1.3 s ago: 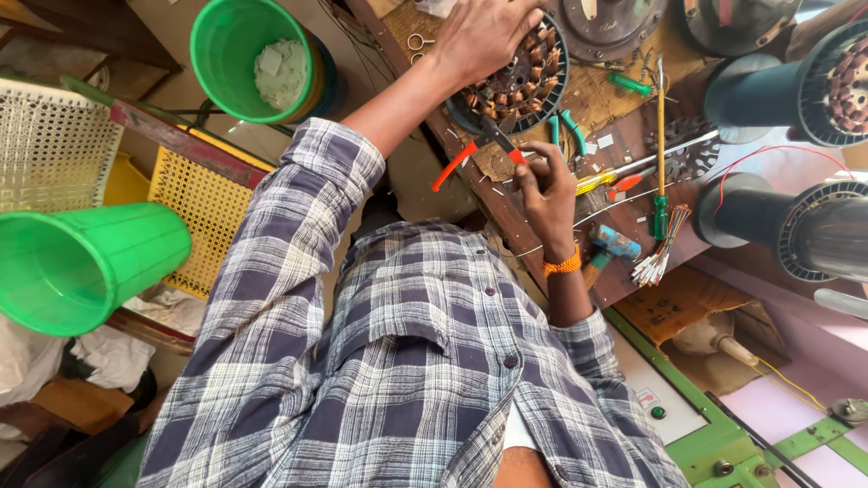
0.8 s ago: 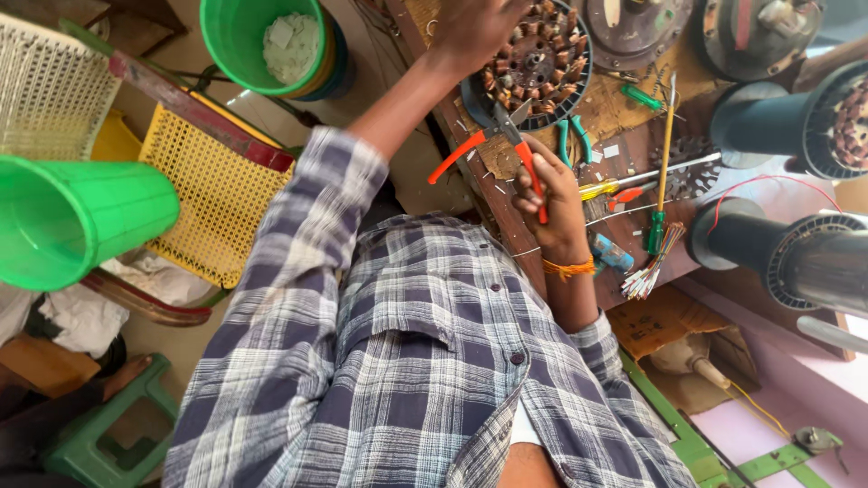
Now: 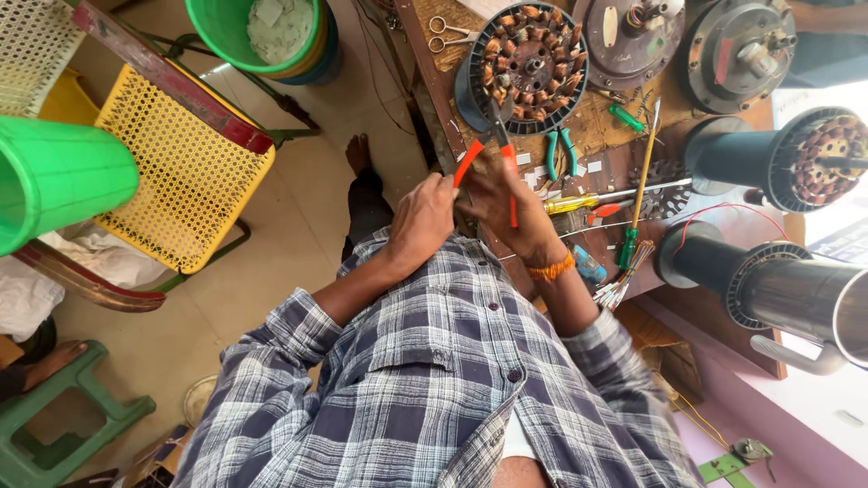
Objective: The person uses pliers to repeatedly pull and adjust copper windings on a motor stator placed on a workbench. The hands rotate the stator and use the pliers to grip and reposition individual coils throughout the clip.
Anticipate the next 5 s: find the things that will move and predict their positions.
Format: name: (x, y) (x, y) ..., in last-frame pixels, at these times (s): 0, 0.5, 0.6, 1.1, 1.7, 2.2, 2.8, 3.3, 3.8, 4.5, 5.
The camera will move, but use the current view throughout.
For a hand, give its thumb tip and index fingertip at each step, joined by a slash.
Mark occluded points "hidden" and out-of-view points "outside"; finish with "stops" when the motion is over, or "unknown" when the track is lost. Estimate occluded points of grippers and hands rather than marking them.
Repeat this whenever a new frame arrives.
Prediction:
red-handled pliers: (494, 146) (487, 136) (489, 139) (488, 133) (489, 128) (487, 126) (494, 117) (507, 134) (604, 215) (618, 152) (618, 152)
motor stator with copper windings: (533, 64) (533, 64) (533, 64) (533, 64) (533, 64) (533, 64) (533, 64) (533, 64) (533, 64) (530, 42) (514, 59)
left hand: (456, 192)/(451, 188) (447, 177)/(441, 176) (452, 174)/(447, 156) (472, 162)/(456, 122) (519, 203)/(474, 139) (467, 195)/(451, 148) (517, 222)/(464, 153) (473, 135)/(461, 90) (461, 107)/(467, 105) (496, 77)/(540, 5) (462, 116)/(567, 65)
right hand: (507, 163)/(472, 160) (504, 163)/(454, 170) (498, 174)/(458, 174) (494, 161)/(462, 160) (482, 177)/(466, 164) (466, 174)/(445, 162) (467, 175)/(449, 180) (485, 158)/(487, 150) (575, 213)/(600, 192) (453, 228)/(465, 210) (436, 234)/(451, 220)

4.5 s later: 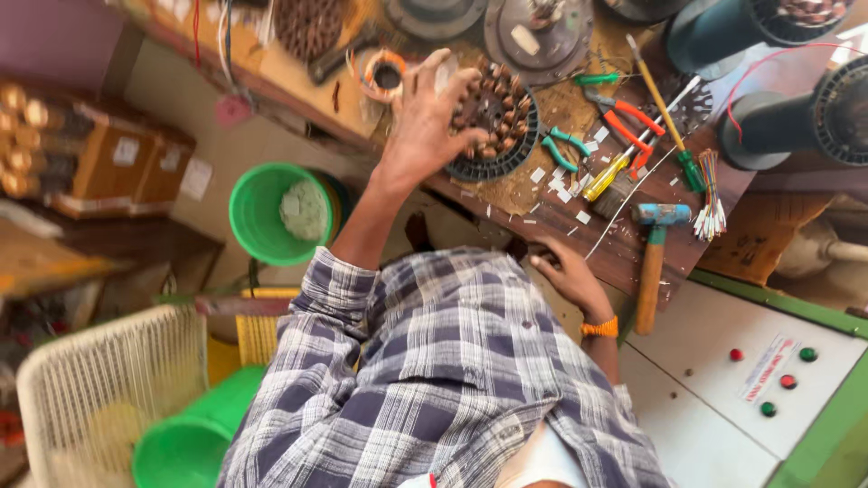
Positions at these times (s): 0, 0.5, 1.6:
motor stator with copper windings: (487, 108) (483, 119) (502, 153)
left hand: (480, 141)/(474, 74) (475, 179)/(525, 87) (516, 203)/(486, 90)
right hand: (531, 261)/(530, 239) (522, 275)/(525, 255) (599, 127)/(562, 126)

